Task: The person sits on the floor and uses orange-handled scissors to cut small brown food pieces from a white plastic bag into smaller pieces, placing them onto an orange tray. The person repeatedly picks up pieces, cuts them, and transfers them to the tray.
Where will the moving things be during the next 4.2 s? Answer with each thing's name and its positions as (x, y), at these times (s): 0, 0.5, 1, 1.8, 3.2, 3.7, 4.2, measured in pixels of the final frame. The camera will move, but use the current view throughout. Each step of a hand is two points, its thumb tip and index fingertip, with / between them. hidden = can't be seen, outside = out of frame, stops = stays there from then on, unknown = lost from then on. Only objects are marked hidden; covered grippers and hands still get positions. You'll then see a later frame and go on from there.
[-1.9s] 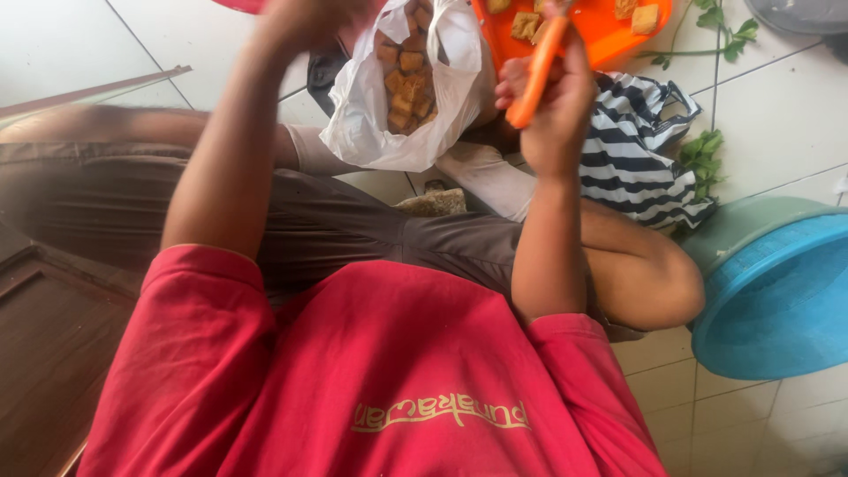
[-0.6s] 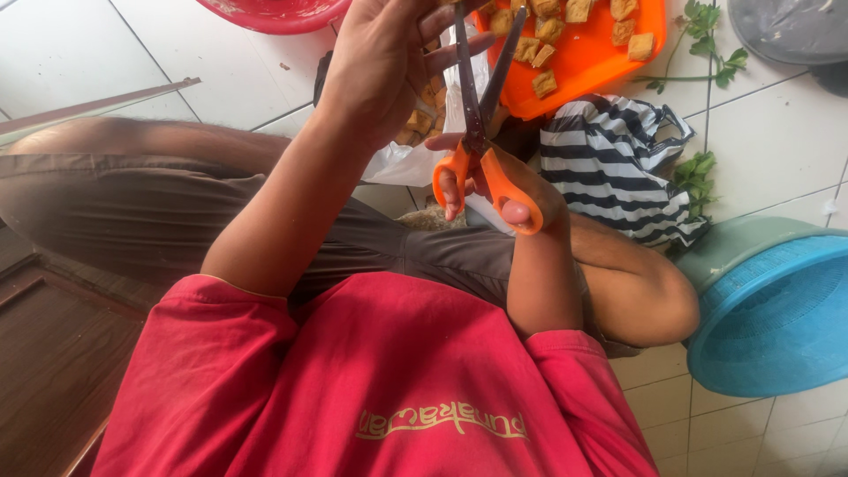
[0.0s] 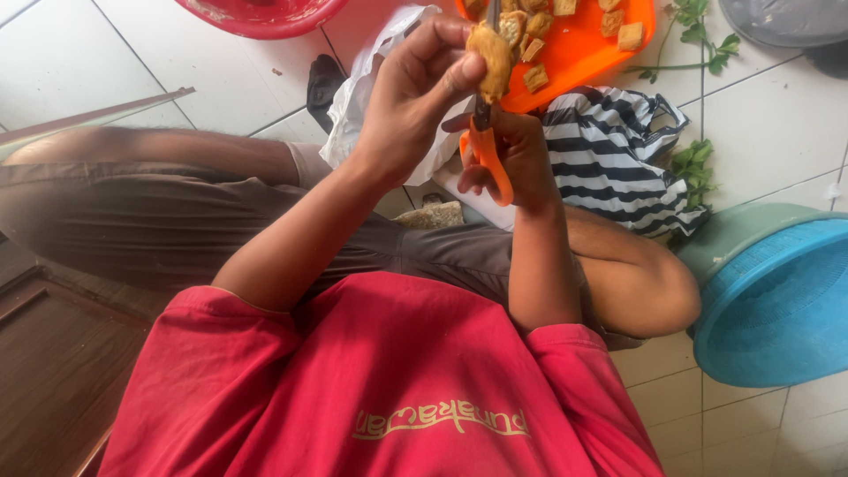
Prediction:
orange-handled scissors: (482, 122) (488, 94) (625, 78) (481, 119) (592, 71) (594, 74) (537, 82)
fried tofu cube: (490, 58) (455, 14) hidden hidden hidden hidden hidden
left hand: (474, 61)/(483, 48) (436, 21)/(448, 1) (385, 116)/(385, 103) outside unknown
right hand: (458, 187)/(451, 132) (470, 134)/(462, 105) (596, 141)/(588, 70) (527, 180)/(431, 127) (560, 117)/(547, 73) (575, 123)/(554, 74) (534, 144)/(493, 95)

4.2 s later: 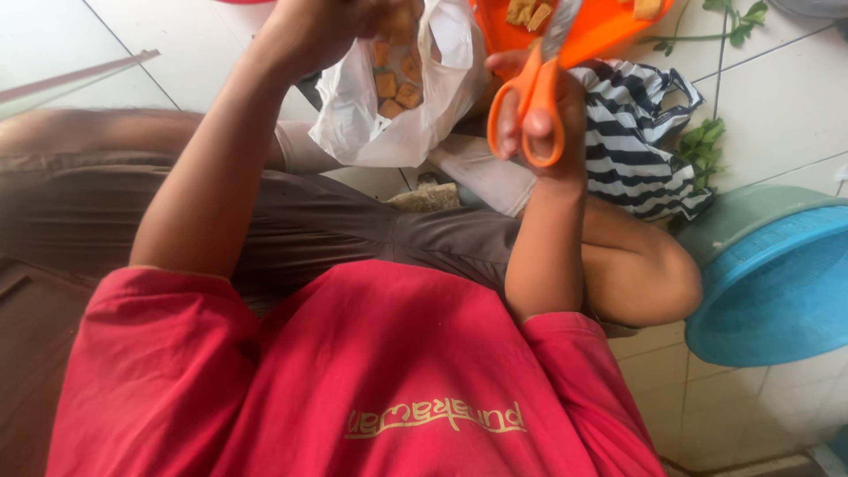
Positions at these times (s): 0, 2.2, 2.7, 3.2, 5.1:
orange-handled scissors: (546, 56) (557, 63) (549, 60) (505, 85) (601, 54)
left hand: (390, 14)/(388, 14) (409, 61)/(415, 15) (405, 66)/(405, 28) outside unknown
right hand: (539, 128)/(495, 69) (542, 122)/(516, 84) (537, 119)/(502, 74) (529, 134)/(454, 98) (564, 103)/(542, 66)

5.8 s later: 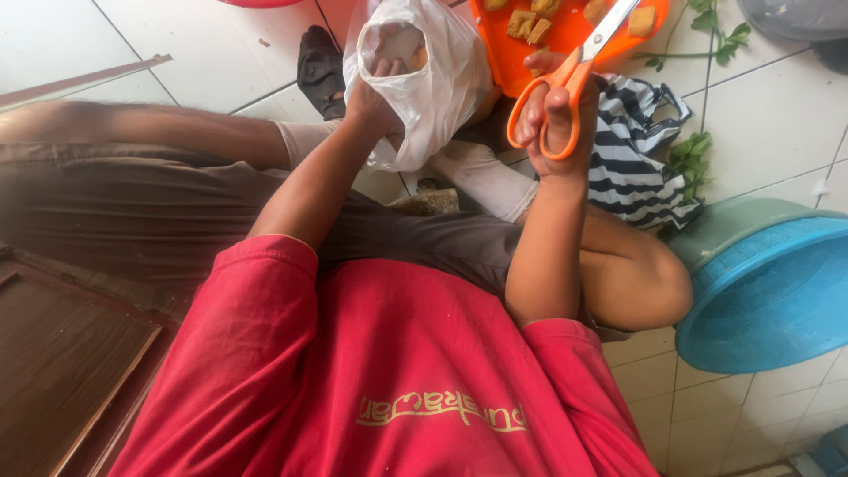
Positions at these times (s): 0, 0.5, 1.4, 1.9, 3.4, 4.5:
orange-handled scissors: (583, 57) (587, 58) (583, 50) (547, 57) (569, 87) (513, 133)
white plastic bag: (417, 82) (422, 83) (425, 73) (422, 75) (454, 122) (454, 122)
fried tofu cube: hidden hidden hidden hidden (529, 1) outside
left hand: (407, 124)/(421, 61) (402, 112)/(415, 77) (403, 114)/(425, 64) (405, 81)/(413, 73) (527, 7)/(516, 27) outside
right hand: (559, 98)/(534, 66) (564, 97)/(537, 63) (556, 86)/(532, 55) (519, 98)/(499, 72) (542, 153)/(513, 105) (557, 202)/(456, 154)

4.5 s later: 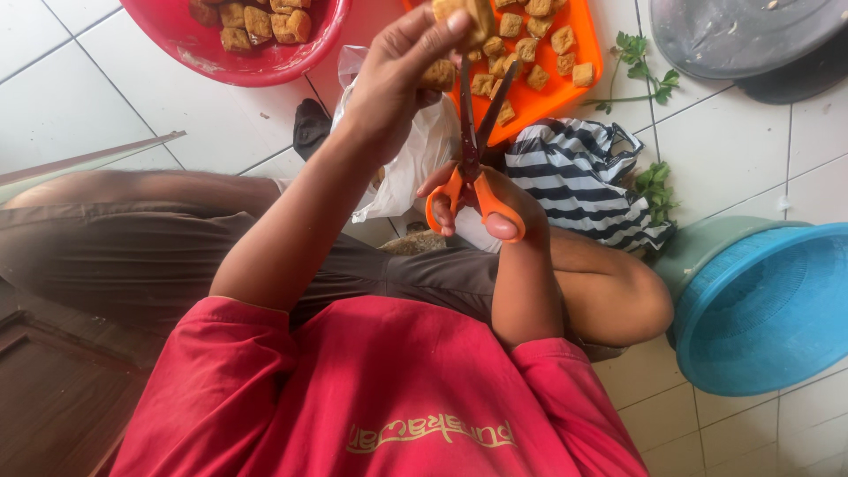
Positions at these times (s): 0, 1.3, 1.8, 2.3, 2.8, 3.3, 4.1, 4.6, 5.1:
orange-handled scissors: (469, 170) (513, 118) (541, 107) (480, 148) (471, 170) (457, 142) (476, 121) (535, 111) (523, 113)
white plastic bag: (404, 152) (404, 152) (404, 152) (404, 152) (404, 152) (404, 152) (404, 152) (404, 152) (385, 133)
fried tofu cube: (464, 17) (445, 109) (378, 28) (256, 42) stops
fried tofu cube: (437, 76) hidden (379, 74) (455, 46) (476, 111) (458, 93) (409, 83) hidden hidden
left hand: (453, 25)/(469, 35) (431, 87)/(447, 111) (357, 27)/(387, 36) (437, 43)/(457, 16) (480, 116)/(473, 18) (466, 115)/(464, 48) (415, 63)/(407, 48) (331, 145)/(331, 134) (370, 138)/(364, 74)
right hand: (512, 222)/(425, 193) (490, 147)/(474, 136) (520, 133)/(501, 125) (483, 194)/(446, 166) (489, 217)/(436, 189) (433, 187)/(431, 169) (451, 152)/(447, 144) (508, 133)/(494, 125) (493, 131)/(485, 128)

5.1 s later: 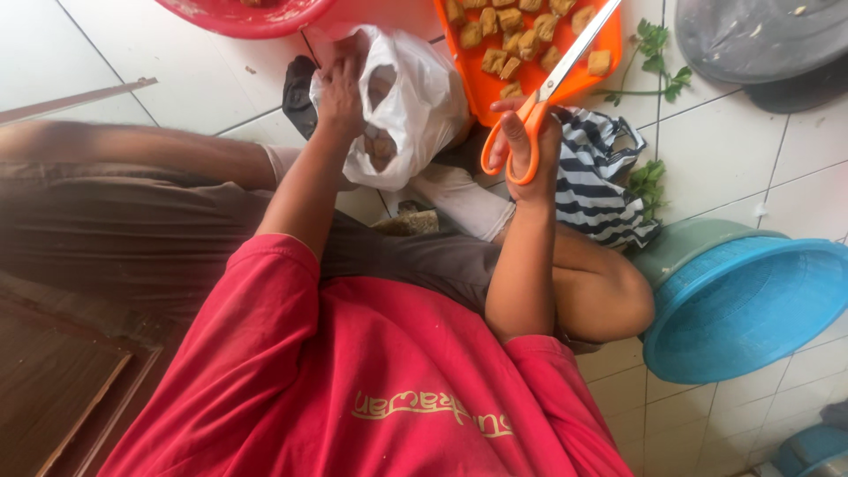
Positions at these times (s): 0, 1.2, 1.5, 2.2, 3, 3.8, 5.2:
orange-handled scissors: (542, 97) (477, 154) (485, 133) (477, 104) (478, 131) (530, 107) (479, 94)
white plastic bag: (395, 106) (413, 131) (413, 131) (413, 131) (413, 131) (413, 131) (395, 121)
fried tofu cube: hidden outside (512, 69) outside hidden hidden hidden
fried tofu cube: hidden (429, 14) (457, 76) (390, 46) outside outside hidden
left hand: (366, 100)/(366, 26) (477, 6)/outside (508, 82)/(505, 72) outside outside (494, 21)/outside (428, 123)/(430, 104)
right hand: (509, 113)/(498, 108) (516, 217)/(422, 175) (469, 174)/(437, 163) (450, 138)/(443, 128) (488, 193)/(434, 147) (506, 160)/(483, 123) (429, 125)/(446, 106)

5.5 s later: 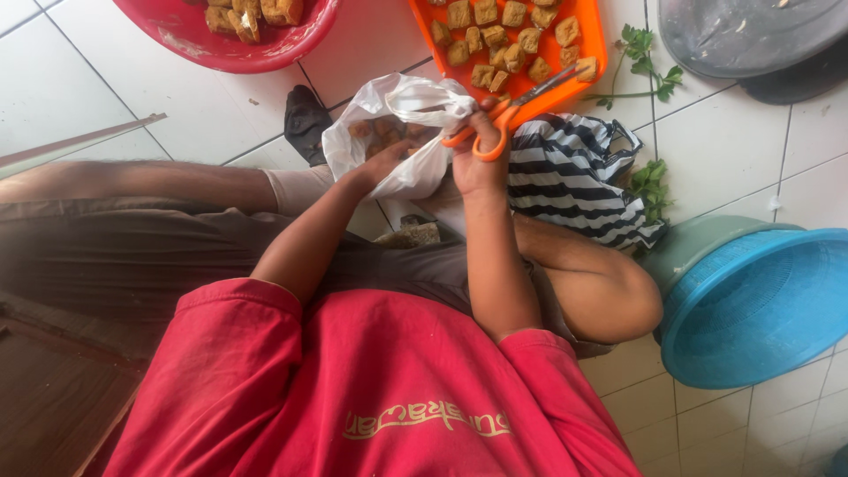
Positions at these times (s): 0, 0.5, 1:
orange-handled scissors: (515, 105) (535, 102) (535, 108)
white plastic bag: (395, 133) (412, 135) (410, 139)
left hand: (428, 167)/(431, 146) (397, 151)/(401, 136) (404, 86)/(408, 80)
right hand: (473, 114)/(486, 103) (496, 118)/(511, 106) (506, 150)/(492, 117)

